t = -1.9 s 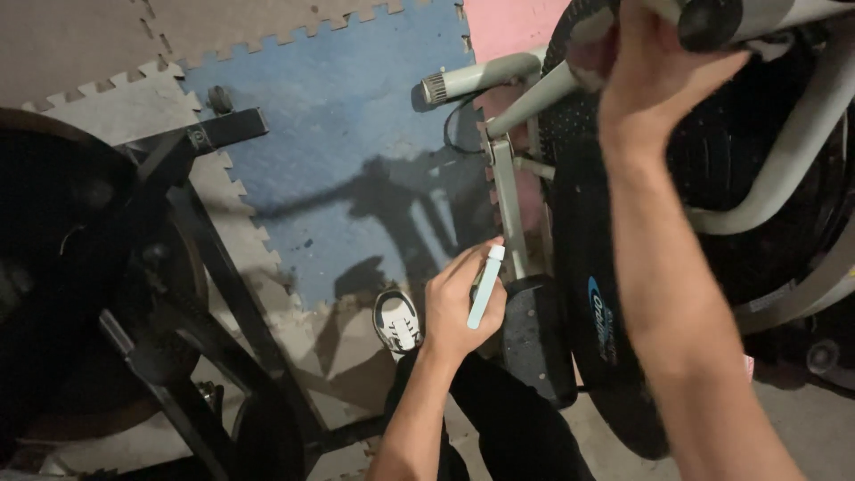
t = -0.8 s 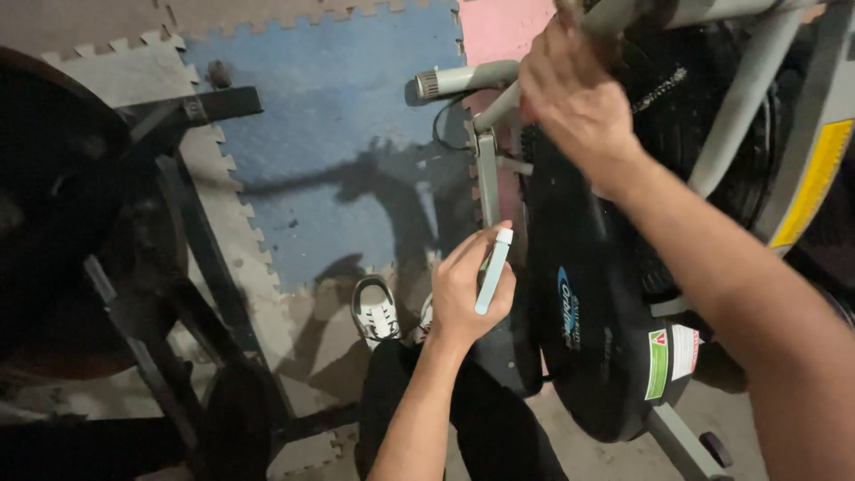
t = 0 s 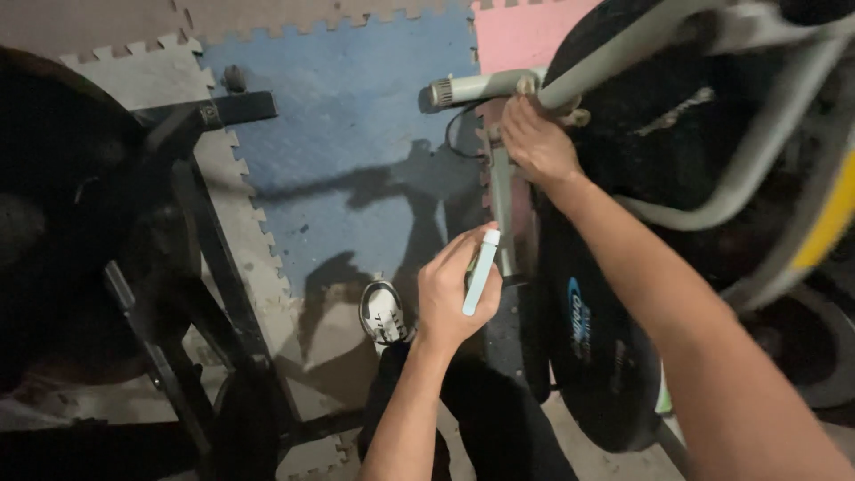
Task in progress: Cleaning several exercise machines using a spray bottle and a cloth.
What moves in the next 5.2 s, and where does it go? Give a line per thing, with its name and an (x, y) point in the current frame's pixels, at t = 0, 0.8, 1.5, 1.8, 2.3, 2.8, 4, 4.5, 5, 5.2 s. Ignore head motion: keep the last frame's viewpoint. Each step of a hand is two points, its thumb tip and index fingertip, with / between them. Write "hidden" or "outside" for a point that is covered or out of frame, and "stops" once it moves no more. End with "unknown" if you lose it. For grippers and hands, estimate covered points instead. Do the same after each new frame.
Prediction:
spray bottle with pale blue trigger head: (480, 274) (696, 411) outside outside outside (833, 20) hidden outside outside outside
red and grey cleaning cloth: (545, 104) outside outside outside outside outside hidden hidden outside outside
left hand: (489, 261)/(489, 225) (720, 388)/(737, 318) outside outside outside outside unknown
right hand: (519, 142)/(509, 112) outside (839, 83)/outside (837, 68)/outside outside outside unknown

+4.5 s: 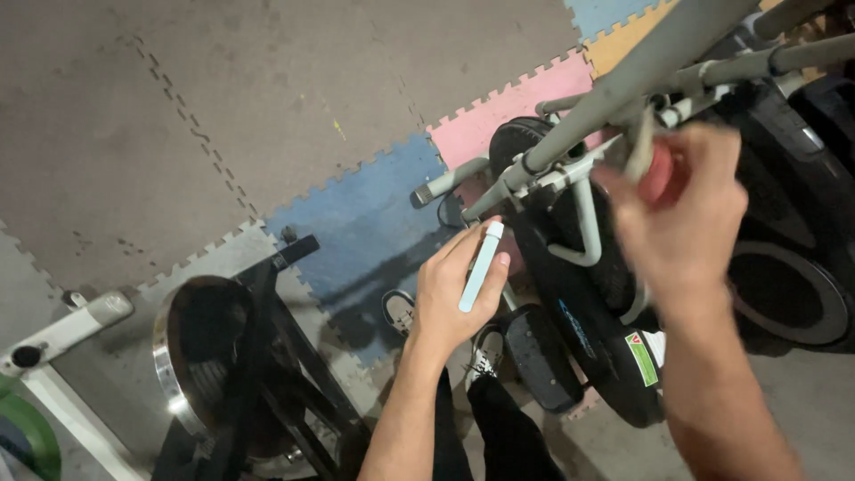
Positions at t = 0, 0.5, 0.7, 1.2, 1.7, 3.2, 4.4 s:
spray bottle with pale blue trigger head: (480, 269) (423, 278) (419, 282) (417, 282) (426, 289) outside hidden
red and grey cleaning cloth: (652, 167) (543, 161) (537, 163) (533, 160) (536, 148) outside hidden
left hand: (500, 256)/(492, 219) (436, 264)/(427, 246) (431, 268)/(421, 246) (432, 269)/(420, 250) (437, 275)/(427, 241) outside unknown
right hand: (601, 160)/(671, 134) (491, 211)/(508, 176) (497, 194)/(506, 174) (492, 199)/(500, 178) (506, 168)/(513, 158) outside unknown

